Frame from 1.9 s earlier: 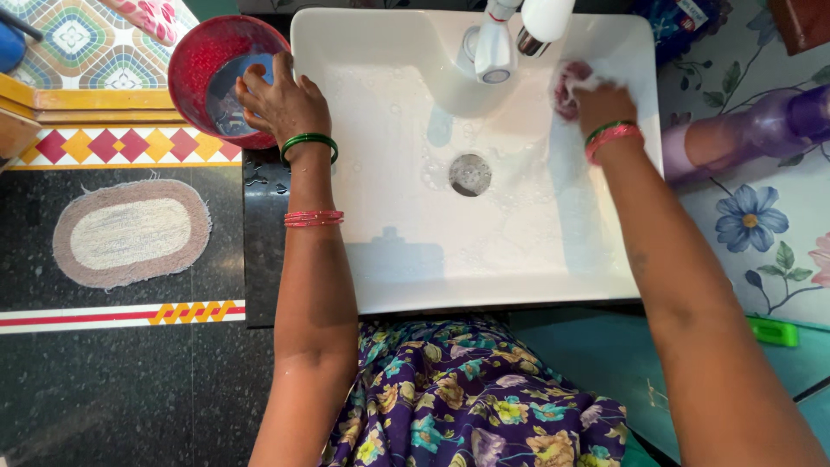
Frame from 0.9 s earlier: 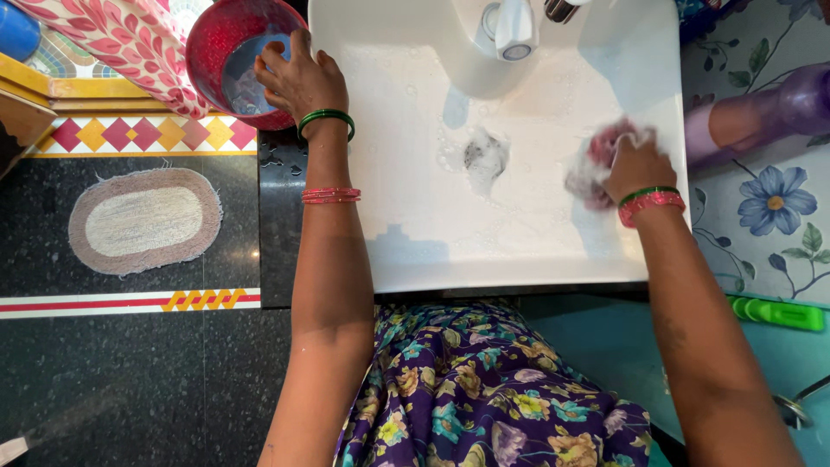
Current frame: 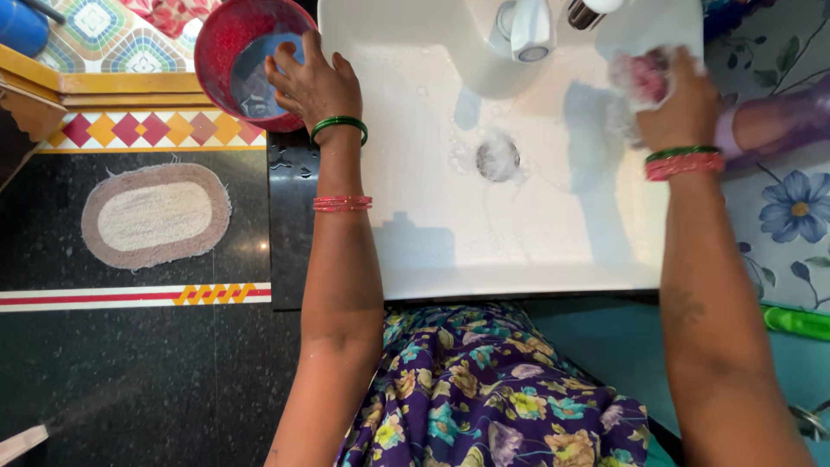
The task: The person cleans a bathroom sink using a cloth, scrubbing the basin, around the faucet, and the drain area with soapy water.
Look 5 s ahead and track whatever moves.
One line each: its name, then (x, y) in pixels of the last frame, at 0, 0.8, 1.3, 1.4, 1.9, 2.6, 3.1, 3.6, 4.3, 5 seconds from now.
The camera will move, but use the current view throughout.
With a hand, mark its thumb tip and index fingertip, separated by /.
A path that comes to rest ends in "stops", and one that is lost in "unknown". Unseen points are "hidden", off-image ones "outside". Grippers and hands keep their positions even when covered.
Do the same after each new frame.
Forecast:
soapy pink cloth: (641, 86) (573, 70) (597, 66) (597, 62) (612, 212) (605, 164) (606, 179) (593, 78) (600, 132) (572, 108)
right hand: (651, 98)/(660, 60) (576, 82)/(566, 58) (625, 90)/(595, 61) (628, 84)/(600, 59) (620, 226)/(610, 202) (629, 157)/(620, 140) (613, 178)/(624, 146) (610, 105)/(581, 67) (625, 137)/(594, 98) (587, 103)/(569, 69)

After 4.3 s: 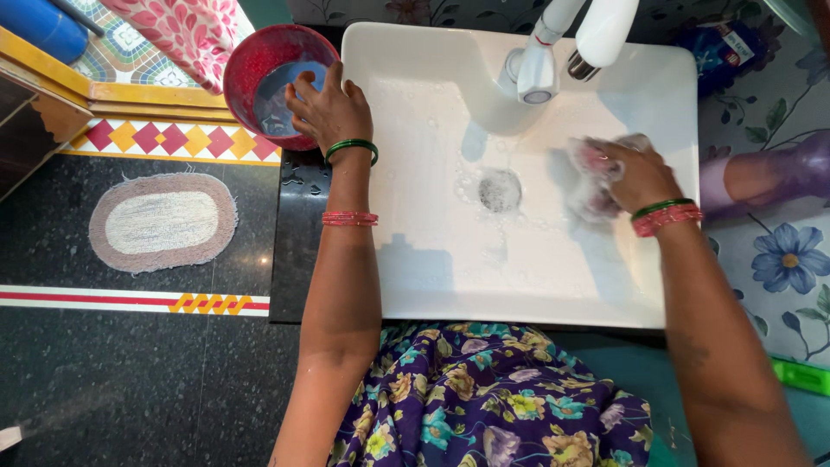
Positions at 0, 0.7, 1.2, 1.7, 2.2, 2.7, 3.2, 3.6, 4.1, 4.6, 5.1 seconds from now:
soapy pink cloth: (597, 174) (571, 150) (568, 127) (431, 95) (394, 151) (461, 250) (624, 253) (487, 234) (612, 183) (573, 150) (557, 125)
left hand: (347, 87)/(341, 68) (347, 91)/(342, 71) (343, 88)/(341, 66) (340, 106)/(340, 76) (340, 114)/(350, 73) (345, 108)/(347, 76) (360, 128)/(339, 95) (361, 132)/(348, 99) stops
right hand: (620, 180)/(592, 142) (585, 147)/(569, 114) (587, 158)/(564, 128) (443, 108)/(429, 95) (414, 153)/(385, 155) (470, 278)/(452, 276) (627, 248)/(637, 221) (493, 233)/(479, 211) (612, 197)/(612, 170) (573, 162)/(572, 155) (571, 151)/(556, 126)

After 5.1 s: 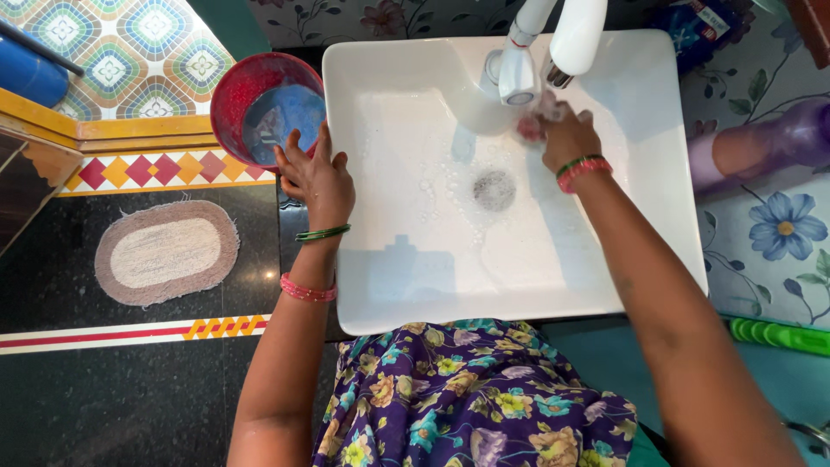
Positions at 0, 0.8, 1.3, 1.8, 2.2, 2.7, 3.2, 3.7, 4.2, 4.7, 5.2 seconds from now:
soapy pink cloth: (536, 122) (584, 254) (413, 289) (364, 139) (435, 148) (526, 119) (575, 136) (533, 229) (607, 112) (590, 87) (531, 154)
right hand: (553, 146)/(535, 123) (609, 241)/(617, 248) (429, 276)/(435, 273) (377, 166)/(374, 145) (443, 167)/(441, 137) (536, 134)/(530, 118) (585, 120)/(596, 121) (530, 238)/(524, 226) (620, 141)/(614, 102) (602, 87)/(597, 74) (538, 157)/(524, 134)

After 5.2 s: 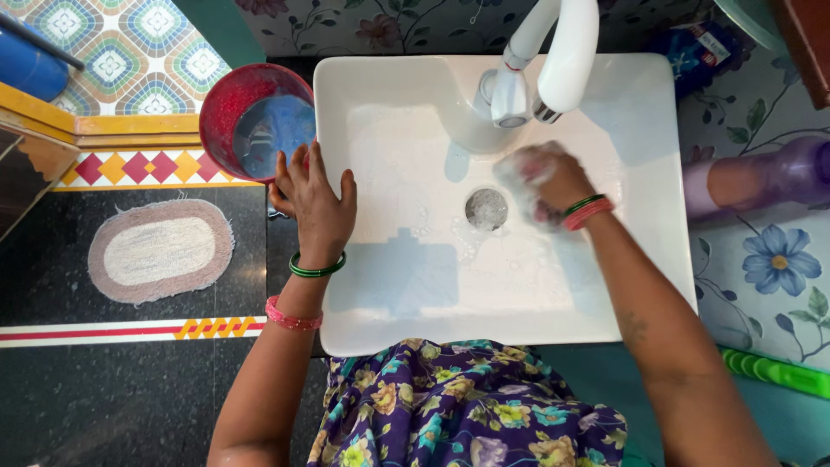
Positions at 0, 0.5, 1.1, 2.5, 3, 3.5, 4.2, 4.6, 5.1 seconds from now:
soapy pink cloth: (529, 179) (592, 156) (637, 137) (547, 146) (551, 157) (594, 124) (579, 122) (531, 198) (574, 220)
left hand: (348, 174)/(313, 143) (349, 176)/(315, 144) (353, 179)/(319, 146) (360, 179)/(339, 151) (359, 180)/(340, 156) (362, 181)/(347, 156) stops
right hand: (536, 182)/(523, 159) (578, 149)/(582, 108) (624, 141)/(632, 122) (547, 168)/(542, 144) (555, 168)/(548, 142) (576, 133)/(591, 127) (578, 128)/(583, 115) (541, 207)/(528, 203) (567, 248)/(559, 202)

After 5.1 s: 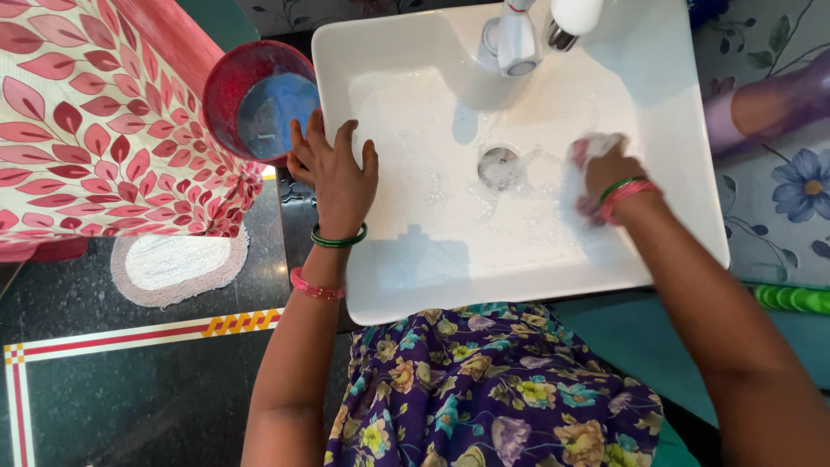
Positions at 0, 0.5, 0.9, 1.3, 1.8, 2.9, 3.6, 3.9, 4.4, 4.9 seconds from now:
soapy pink cloth: (590, 171) (593, 164) (602, 229) (507, 194) (537, 220) (566, 128) (580, 189) (542, 139) (587, 98) (557, 159)
left hand: (369, 148)/(353, 126) (368, 152)/(352, 130) (372, 152)/(357, 129) (368, 153)/(353, 134) (368, 154)/(353, 137) (369, 157)/(354, 143) (369, 159)/(352, 138) (369, 161)/(353, 143) (369, 161)/(354, 140) (368, 160)/(353, 137)
right hand: (586, 201)/(573, 154) (608, 161)/(598, 143) (622, 222)/(623, 216) (531, 186)/(535, 178) (535, 250)/(546, 173) (555, 151)/(550, 146) (556, 201)/(565, 175) (556, 180)/(558, 160) (570, 101)/(597, 85) (574, 169)/(548, 145)

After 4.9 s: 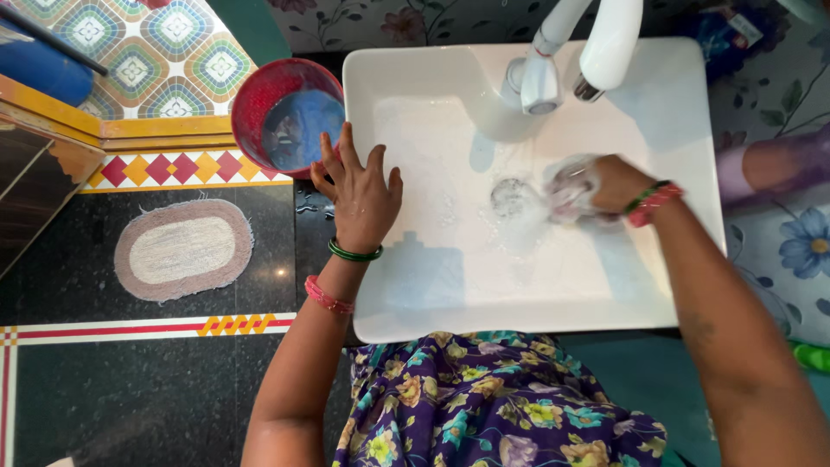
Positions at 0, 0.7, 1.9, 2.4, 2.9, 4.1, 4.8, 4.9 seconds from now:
soapy pink cloth: (573, 189) (585, 192) (650, 188) (549, 202) (638, 129) (409, 288) (408, 259) (405, 216)
left hand: (392, 175)/(380, 152) (395, 172)/(383, 148) (397, 172)/(385, 150) (394, 174)/(383, 152) (390, 170)/(382, 147) (349, 165)/(358, 151) (344, 166)/(347, 147) (344, 167)/(349, 148)
right hand: (589, 201)/(565, 176) (584, 231)/(586, 168) (641, 187)/(653, 166) (551, 204)/(556, 181) (611, 169)/(647, 112) (410, 274)/(404, 283) (419, 266)/(421, 259) (410, 234)/(399, 205)

